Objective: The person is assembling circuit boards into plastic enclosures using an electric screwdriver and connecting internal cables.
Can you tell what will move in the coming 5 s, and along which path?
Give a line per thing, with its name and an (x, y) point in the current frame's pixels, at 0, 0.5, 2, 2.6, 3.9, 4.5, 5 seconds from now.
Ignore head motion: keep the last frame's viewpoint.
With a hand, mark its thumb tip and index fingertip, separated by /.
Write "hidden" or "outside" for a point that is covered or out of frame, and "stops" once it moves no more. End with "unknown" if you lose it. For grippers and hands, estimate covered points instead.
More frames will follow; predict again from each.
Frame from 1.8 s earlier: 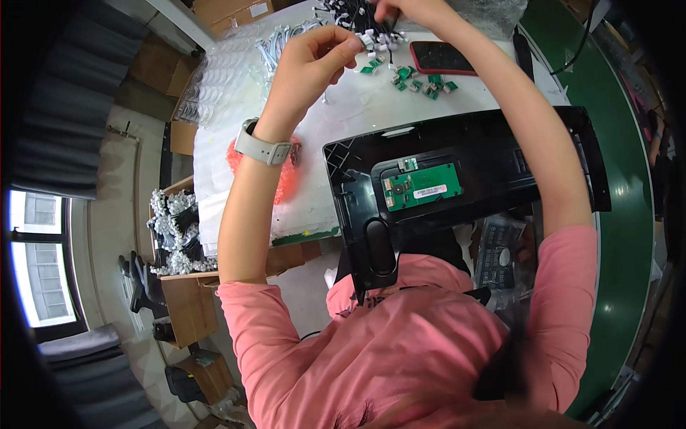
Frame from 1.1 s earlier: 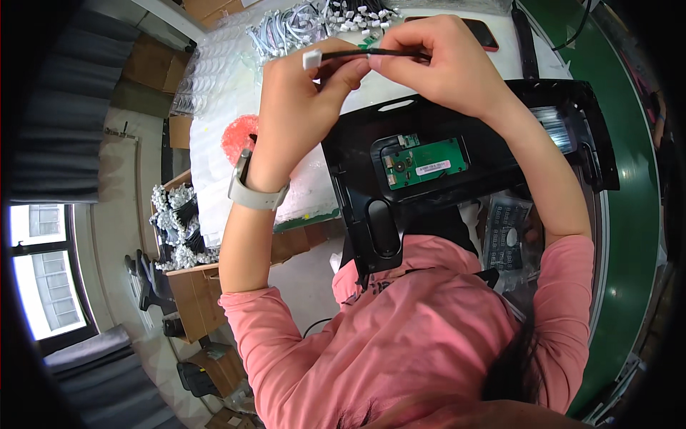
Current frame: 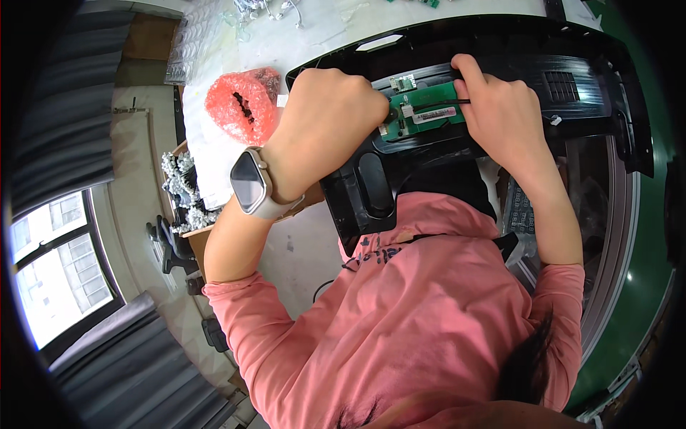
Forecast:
black plastic panel with circuit board: (469, 94) (471, 96) (481, 85) (465, 97) (468, 97) (457, 97) (481, 85)
black cable with white connectors: (467, 102) (463, 106) (262, 133) (254, 158) (248, 171) (314, 159) (314, 159)
white ribbon cable: (287, 100) hidden hidden (343, 101) (330, 105) (314, 109) (330, 92)
left hand: (353, 111)/(355, 110) (373, 104)/(385, 87) (373, 120)/(382, 106) (349, 135)/(351, 132) (346, 135)/(354, 128) (363, 133)/(368, 128) (388, 131)/(395, 123)
right hand: (464, 86)/(463, 66) (461, 94)/(455, 72) (409, 117)/(420, 114) (456, 94)/(468, 90) (460, 97)/(471, 90) (447, 94)/(452, 73) (407, 57)/(415, 37)

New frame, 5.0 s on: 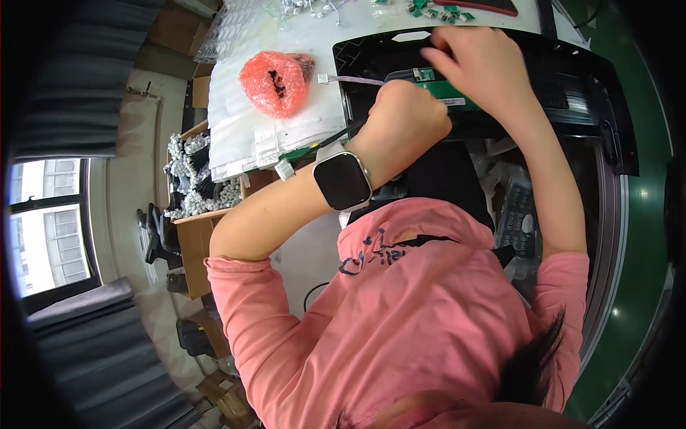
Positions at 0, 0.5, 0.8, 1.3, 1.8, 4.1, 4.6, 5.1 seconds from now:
black plastic panel with circuit board: (485, 88) (485, 88) (485, 88) (485, 88) (475, 95) (495, 85) (644, 119) (661, 240)
black cable with white connectors: (334, 137) (334, 137) (334, 137) (334, 137) (334, 137) (306, 113) hidden hidden
white ribbon cable: (359, 79) (428, 84) (415, 73) (402, 80) (394, 75) (404, 72) (564, 52) hidden
left hand: (404, 120)/(411, 114) (379, 169)/(370, 163) (364, 139)/(347, 127) (377, 121)/(345, 85) (378, 105)/(349, 61) (366, 98)/(343, 70) (551, 57)/(544, 45) (636, 190)/(636, 164)
right hand: (427, 58)/(435, 44) (457, 71)/(458, 65) (438, 67)/(437, 63) (426, 73)/(423, 68) (460, 109)/(462, 98) (657, 148)/(654, 153) unknown

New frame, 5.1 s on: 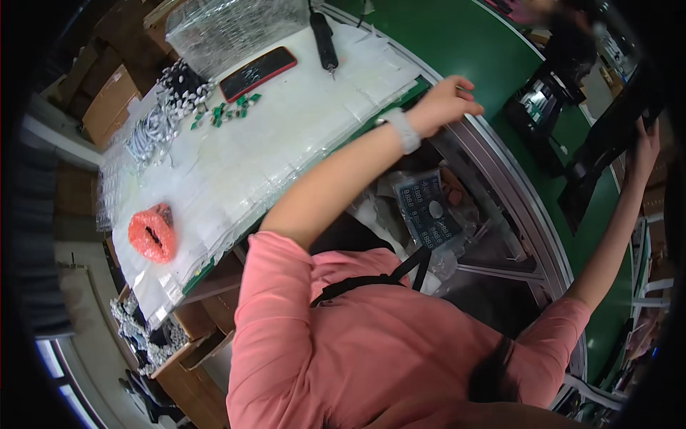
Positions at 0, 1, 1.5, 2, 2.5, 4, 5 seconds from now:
black plastic panel with circuit board: (611, 139) (282, 149) stops
black electric screwdriver: (323, 41) (323, 41) outside (194, 74) (111, 162) (225, 83) (120, 169)
small green circuit board: hidden hidden hidden hidden hidden (213, 127) (233, 172)
left hand: (483, 112)/(472, 90) (156, 239)/(151, 235) (166, 245)/(161, 244) (149, 213)/(147, 213) (203, 198)/(203, 188) (217, 136)/(216, 126) (234, 172)/(241, 156)
right hand: (639, 111)/(645, 102) (326, 27)/(342, 26) outside outside (215, 29)/(161, 35) (338, 30)/(288, 13) (156, 122)/(171, 94)

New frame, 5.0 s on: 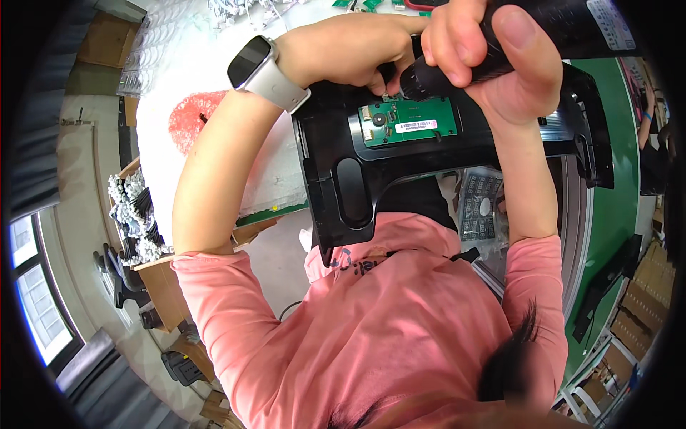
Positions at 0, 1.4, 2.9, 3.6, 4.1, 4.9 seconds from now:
black plastic panel with circuit board: (459, 116) (459, 116) (459, 116) (459, 116) (456, 116) (484, 121)
black cable with white connectors: hidden hidden outside (321, 76) (460, 106) (478, 119)
white ribbon cable: hidden hidden (209, 22) (250, 62) (282, 96) hidden
black electric screwdriver: (504, 43) (454, 27) (531, 21) stops
left hand: (379, 90)/(401, 79) (374, 81)/(407, 59) outside/(243, 7) (376, 42)/(391, 32) (334, 103)/(333, 107) (452, 82)/(452, 65)
right hand: outside (363, 59)/outside outside (396, 42)/(415, 44) (453, 95)/(459, 92) (448, 113)/(445, 98)

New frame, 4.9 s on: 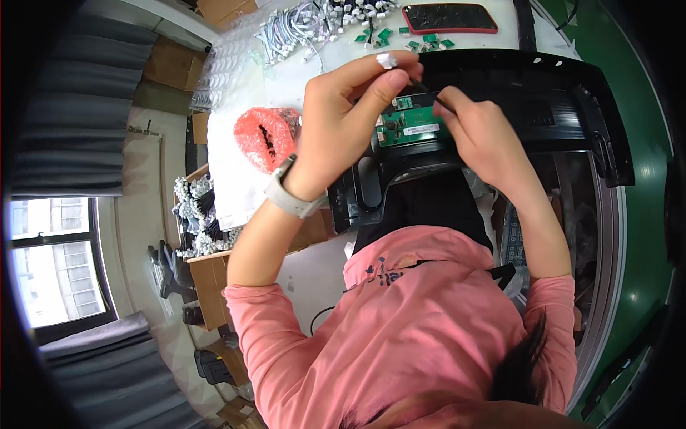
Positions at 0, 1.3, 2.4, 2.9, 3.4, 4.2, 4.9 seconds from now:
black plastic panel with circuit board: (477, 116) (456, 122) (457, 119) (463, 115) stops
black cable with white connectors: (439, 101) (287, 124) (289, 108) (282, 123) (275, 138) (279, 147) (278, 150)
white ribbon cable: hidden (312, 118) (325, 125) (325, 125) (385, 101) (377, 97) (383, 95)
left hand: (405, 75)/(412, 66) (356, 137)/(360, 133) (366, 134)/(364, 135) (404, 146)/(398, 149) (355, 113)/(344, 110) (358, 122)/(350, 119) (353, 115)/(348, 109)
right hand: (444, 113)/(441, 102) (447, 116)/(461, 119) (442, 120)/(452, 108) (354, 99)/(350, 82) (423, 85)/(422, 76) (403, 97)/(398, 89) (406, 99)/(409, 93)

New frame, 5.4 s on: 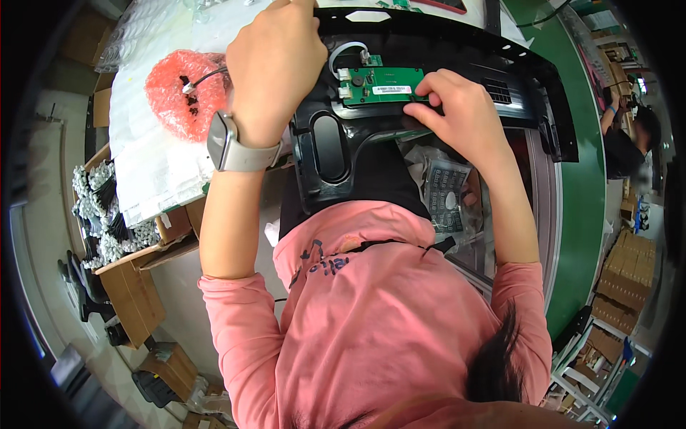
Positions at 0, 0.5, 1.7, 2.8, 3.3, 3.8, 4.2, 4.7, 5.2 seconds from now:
black plastic panel with circuit board: (431, 84) (439, 85) (434, 86) (601, 236) (613, 285) (613, 285) hidden hidden hidden
black cable with white connectors: (221, 71) (222, 73) (286, 68) (589, 266) (601, 302) hidden hidden hidden hidden
white ribbon cable: (340, 49) (340, 49) (340, 49) (595, 229) (610, 282) hidden hidden hidden hidden
left hand: (314, 19)/(308, 17) (309, 21)/(302, 21) (327, 111)/(337, 100) (580, 251)/(567, 234) (567, 258)/(571, 244) (665, 219)/(634, 184) (618, 39)/(535, 17) unknown
right hand: (419, 100)/(430, 93) (436, 199)/(455, 203) (439, 111)/(435, 106) (417, 216)/(408, 212) (432, 206)/(428, 199) unknown

